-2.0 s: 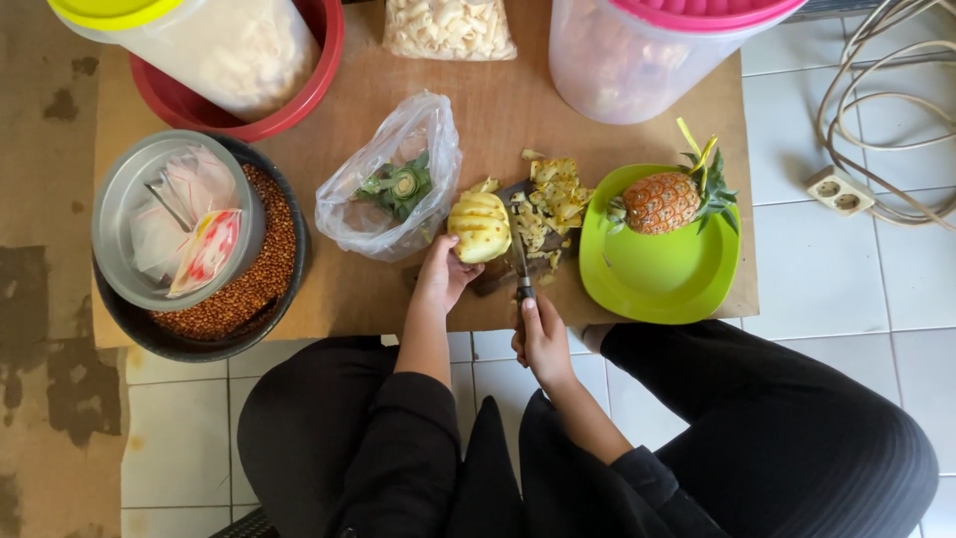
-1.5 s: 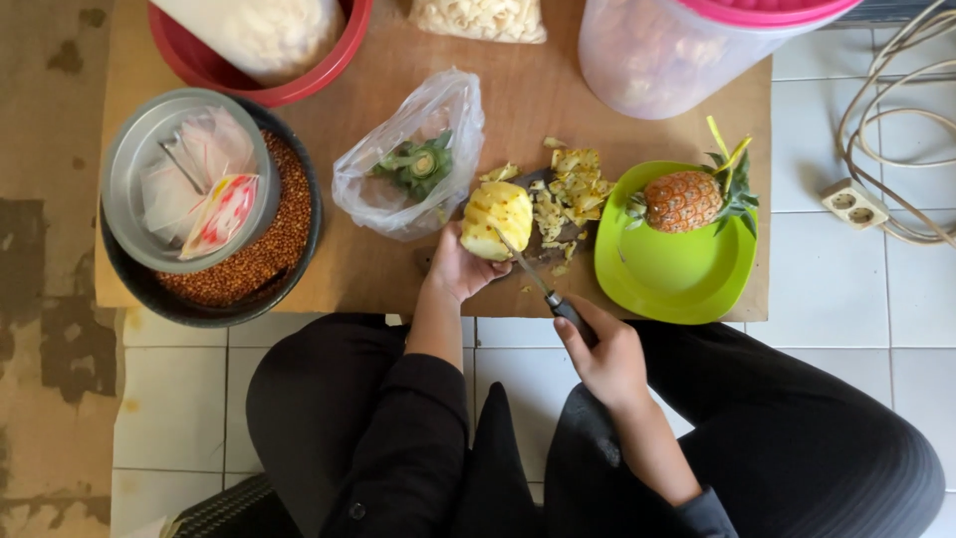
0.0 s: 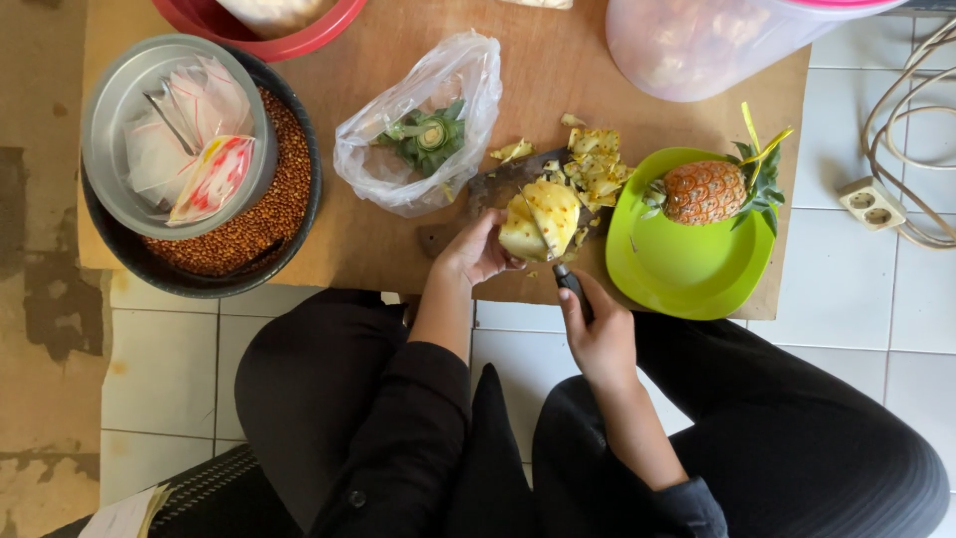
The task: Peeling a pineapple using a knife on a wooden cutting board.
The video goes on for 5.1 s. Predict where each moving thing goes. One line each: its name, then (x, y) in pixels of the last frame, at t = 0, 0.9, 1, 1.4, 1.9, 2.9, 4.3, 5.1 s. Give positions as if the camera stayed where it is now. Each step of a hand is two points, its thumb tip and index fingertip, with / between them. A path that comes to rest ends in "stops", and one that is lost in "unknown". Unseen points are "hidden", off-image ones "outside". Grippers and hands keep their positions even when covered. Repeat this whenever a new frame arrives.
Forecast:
peeled yellow pineapple: (539, 221) (534, 216) (537, 220) (537, 223) (548, 230) (534, 202) (528, 198) (530, 207)
black-handled knife: (560, 269) (568, 256) (569, 255) (574, 262) (576, 248) (570, 232) (552, 236) (564, 234)
left hand: (512, 212)/(529, 218) (511, 204)/(527, 223) (515, 209)/(531, 227) (516, 209)/(530, 232) (529, 212)/(538, 235) (509, 193)/(519, 217) (511, 191)/(516, 212) (513, 199)/(515, 219)
right hand: (563, 290)/(571, 271) (584, 284)/(556, 292) (583, 281)/(555, 292) (588, 282)/(563, 301) (592, 266)/(565, 288) (575, 257)/(565, 255) (553, 268)/(575, 252) (566, 271)/(589, 247)

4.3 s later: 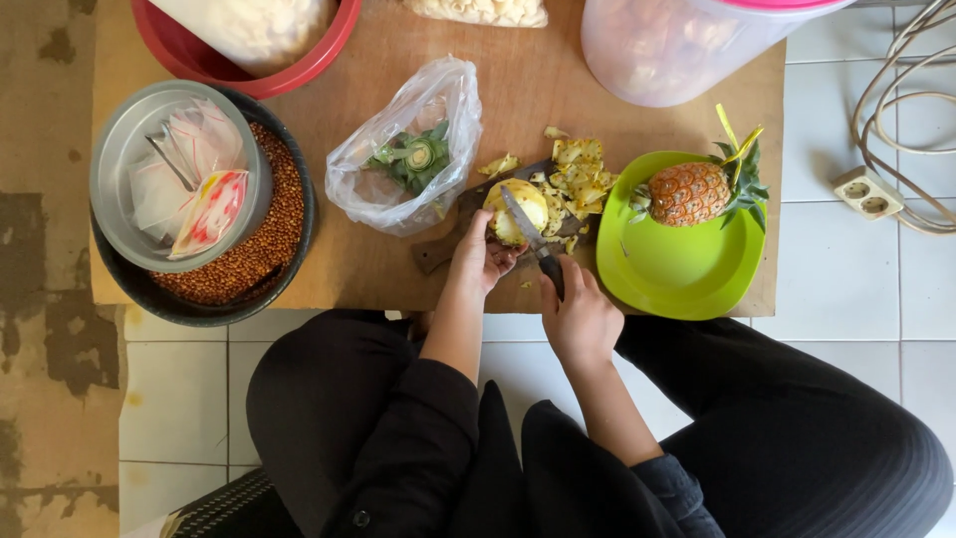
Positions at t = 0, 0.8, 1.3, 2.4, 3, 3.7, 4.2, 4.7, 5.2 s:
peeled yellow pineapple: (515, 211) (518, 220) (510, 213) (495, 222) (504, 233) (476, 202) (518, 220) (504, 229) (490, 230)
black-handled knife: (538, 247) (550, 244) (569, 248) (535, 268) (523, 265) (580, 248) (570, 251) (568, 260) (561, 298)
left hand: (497, 205)/(505, 225) (500, 213)/(505, 232) (481, 206)/(506, 230) (466, 224)/(491, 245) (467, 233)/(497, 257) (480, 211)/(429, 195) (516, 254)/(497, 192) (485, 265)/(469, 237) (481, 222)/(469, 193)
right hand: (541, 278)/(562, 261) (555, 280)/(576, 255) (581, 275)/(563, 271) (547, 297)/(560, 273) (540, 291)/(550, 264) (582, 266)/(589, 257) (579, 264)/(581, 269) (572, 270)/(585, 270) (574, 310)/(577, 310)

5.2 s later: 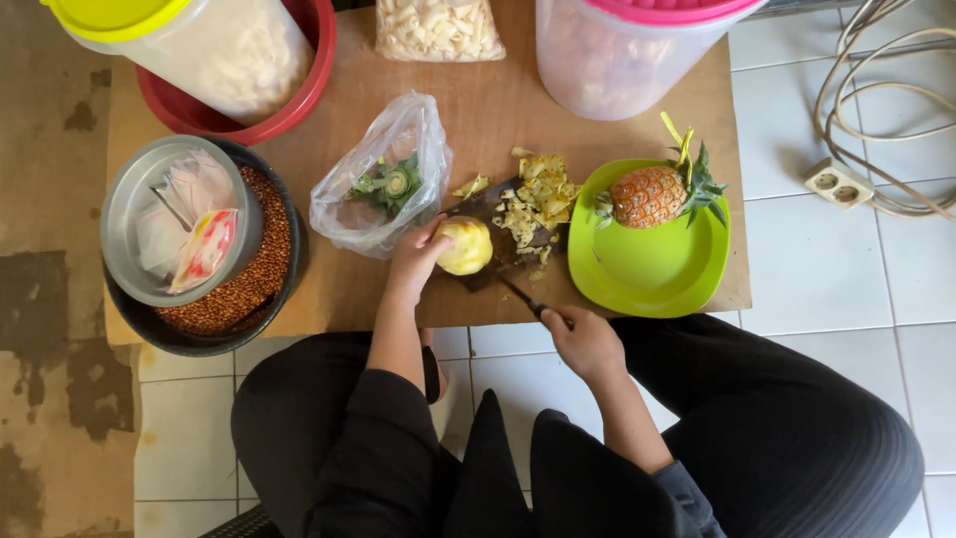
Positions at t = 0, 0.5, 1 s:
black-handled knife: (532, 303) (525, 297) (524, 283)
left hand: (453, 239)/(442, 213) (458, 259)/(465, 212) (464, 267)/(467, 211)
right hand: (542, 313)/(549, 314) (536, 309)/(546, 310) (536, 305)/(526, 315)

